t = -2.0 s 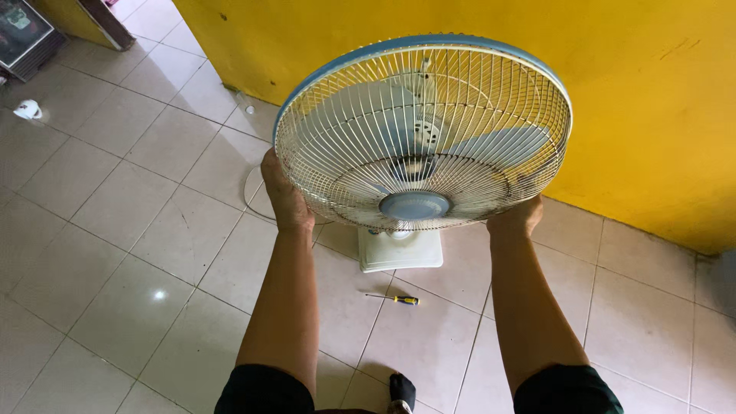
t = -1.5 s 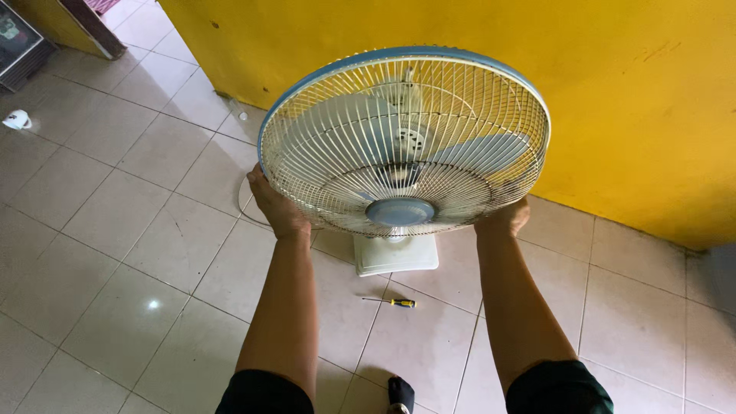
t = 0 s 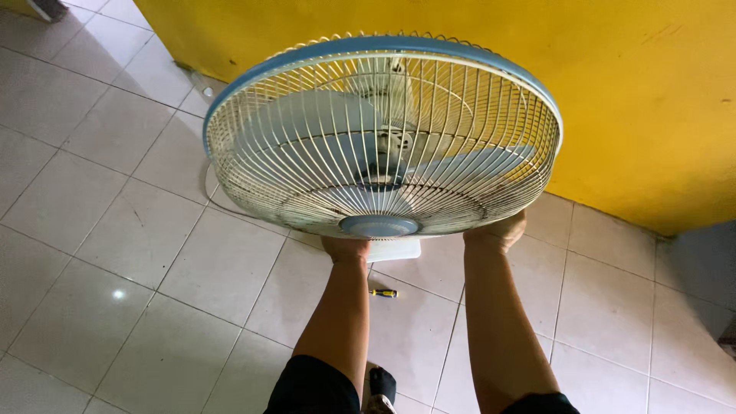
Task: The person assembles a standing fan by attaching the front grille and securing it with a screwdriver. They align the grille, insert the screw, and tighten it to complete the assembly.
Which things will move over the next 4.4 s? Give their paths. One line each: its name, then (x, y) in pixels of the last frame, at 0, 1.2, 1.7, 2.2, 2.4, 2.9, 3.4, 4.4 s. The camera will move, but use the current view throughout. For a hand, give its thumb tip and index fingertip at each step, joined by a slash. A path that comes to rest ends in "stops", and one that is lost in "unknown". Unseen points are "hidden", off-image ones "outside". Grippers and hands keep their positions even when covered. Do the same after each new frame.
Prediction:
wire fan grille with blue rim: (383, 149) (364, 176) (350, 173) (356, 190) (343, 196) (343, 203) (339, 207) (338, 221)
left hand: (326, 217)/(337, 202) (208, 223)/(229, 188) (198, 210)/(223, 175) (195, 197)/(216, 171) (259, 187)/(183, 134) (330, 194)/(283, 66) (330, 200)/(278, 72) (261, 117)/(255, 96)
right hand: (515, 190)/(504, 177) (540, 180)/(520, 168) (509, 181)/(504, 175) (527, 171)/(520, 150) (495, 144)/(515, 119) (427, 122)/(447, 89) (432, 113)/(438, 96) (356, 121)/(373, 94)

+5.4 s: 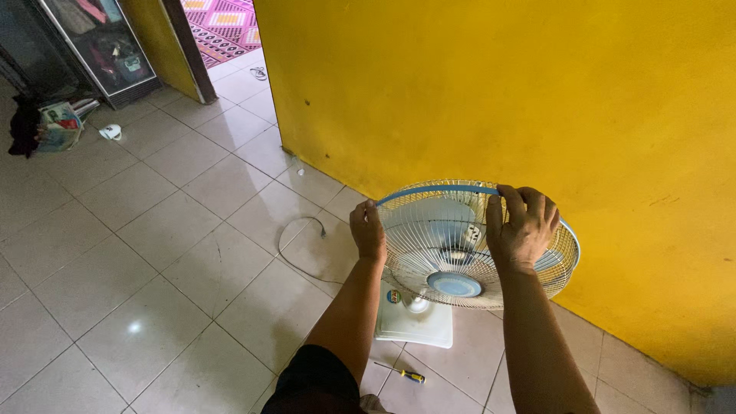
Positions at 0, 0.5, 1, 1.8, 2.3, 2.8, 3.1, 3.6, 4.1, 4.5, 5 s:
wire fan grille with blue rim: (466, 250) (466, 251) (465, 244) (470, 247) (488, 257) (488, 263) (477, 263) (471, 256) (458, 260) (465, 260) (458, 259)
left hand: (370, 202)/(375, 204) (356, 228)/(366, 225) (349, 236)/(358, 234) (403, 210)/(384, 186) (502, 292)/(534, 213) (496, 286)/(539, 229) (496, 285)/(539, 230) (500, 288)/(547, 229) (507, 287)/(549, 229) (509, 290)/(554, 229) (496, 293)/(522, 240)
right hand: (494, 197)/(502, 190) (497, 199)/(502, 191) (496, 200)/(500, 193) (490, 206)/(494, 196) (547, 232)/(551, 220) (588, 264)/(578, 257) (578, 282)/(567, 274) (563, 288)/(555, 280) (522, 296)/(515, 284) (517, 297)/(500, 277) (523, 315)/(494, 296)

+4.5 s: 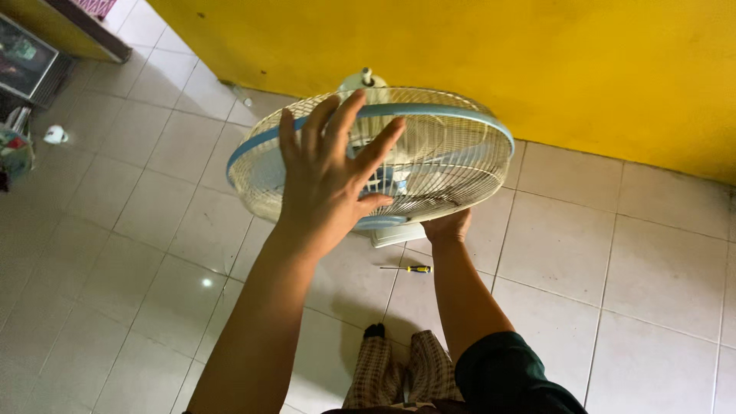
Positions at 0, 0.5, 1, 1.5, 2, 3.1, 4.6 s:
wire fan grille with blue rim: (374, 173) (367, 174) (368, 161) (367, 160) (367, 160) hidden (363, 186)
yellow and black screwdriver: (411, 268) (411, 268) (411, 268) (411, 268) (411, 268) (407, 276) (445, 257)
left hand: (393, 209)/(400, 122) (381, 215)/(364, 151) (301, 210)/(248, 176) (294, 225)/(256, 204) (374, 263)/(354, 241) (390, 276)/(388, 259) (365, 202)/(368, 201)
right hand: (468, 186)/(448, 167) (472, 206)/(446, 191) (481, 195)/(491, 186) (463, 203)/(486, 186) (409, 253)/(424, 228) (416, 281)/(415, 270) (453, 277)/(455, 264)

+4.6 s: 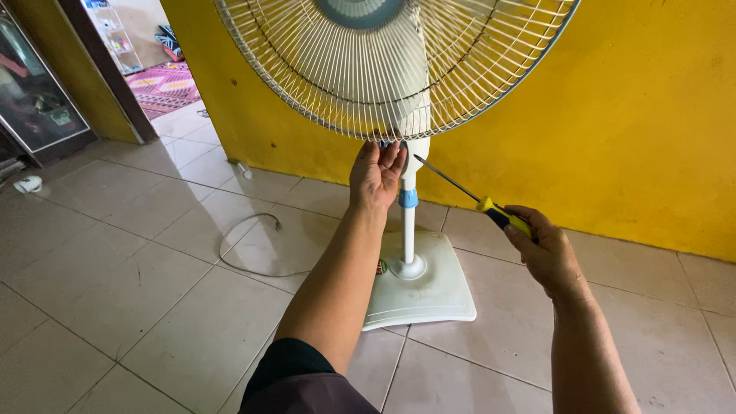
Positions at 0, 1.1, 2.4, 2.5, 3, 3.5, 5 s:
wire fan grille with blue rim: (385, 40) (369, 55) (368, 71) (367, 72) (371, 82) (373, 87) (381, 48)
yellow and black screwdriver: (488, 207) (453, 181) (410, 193) (412, 192) (412, 184) stops
left hand: (371, 141)/(375, 141) (358, 143)/(367, 140) (349, 151)/(359, 149) (348, 149)/(359, 148) (349, 150)/(358, 148) (351, 150)/(360, 147) (359, 150)/(368, 149)
right hand: (508, 229)/(505, 214) (473, 201)/(479, 179) (441, 235)/(448, 213) (451, 223)/(461, 205) (454, 209)/(472, 195) (458, 206)/(473, 183) (460, 213)/(475, 188)

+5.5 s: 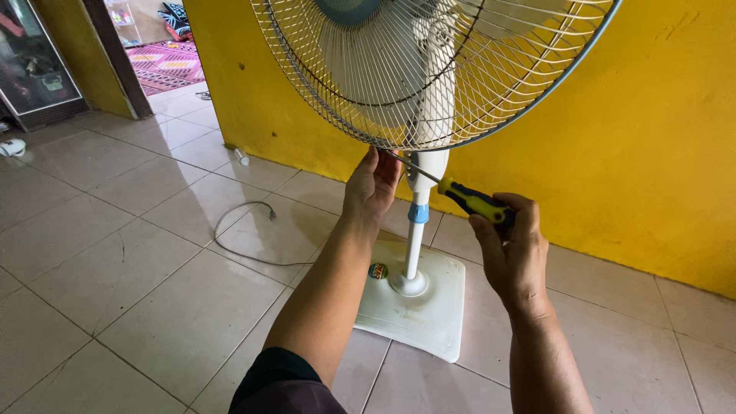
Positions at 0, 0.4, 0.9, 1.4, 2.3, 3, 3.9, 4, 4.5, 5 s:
wire fan grille with blue rim: (412, 44) (413, 45) (415, 46) (414, 49) (416, 53) stops
right hand: (478, 219)/(501, 200) (485, 216)/(508, 203) (479, 219)/(497, 196) (483, 215)/(507, 205) (479, 225)/(491, 203) (491, 211)/(503, 190) (495, 212)/(512, 195) (487, 218)/(508, 191) (482, 217)/(508, 195) (477, 214)/(504, 195)

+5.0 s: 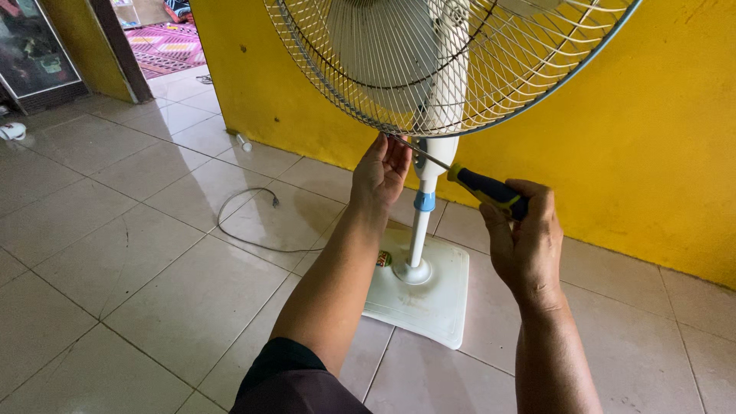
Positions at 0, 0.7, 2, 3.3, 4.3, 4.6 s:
yellow and black screwdriver: (462, 176) (465, 176) (453, 177) stops
right hand: (488, 203)/(516, 183) (484, 205)/(483, 180) (461, 189)/(464, 181) (446, 207)/(457, 186) (459, 200)/(461, 176) (459, 206)/(451, 186)

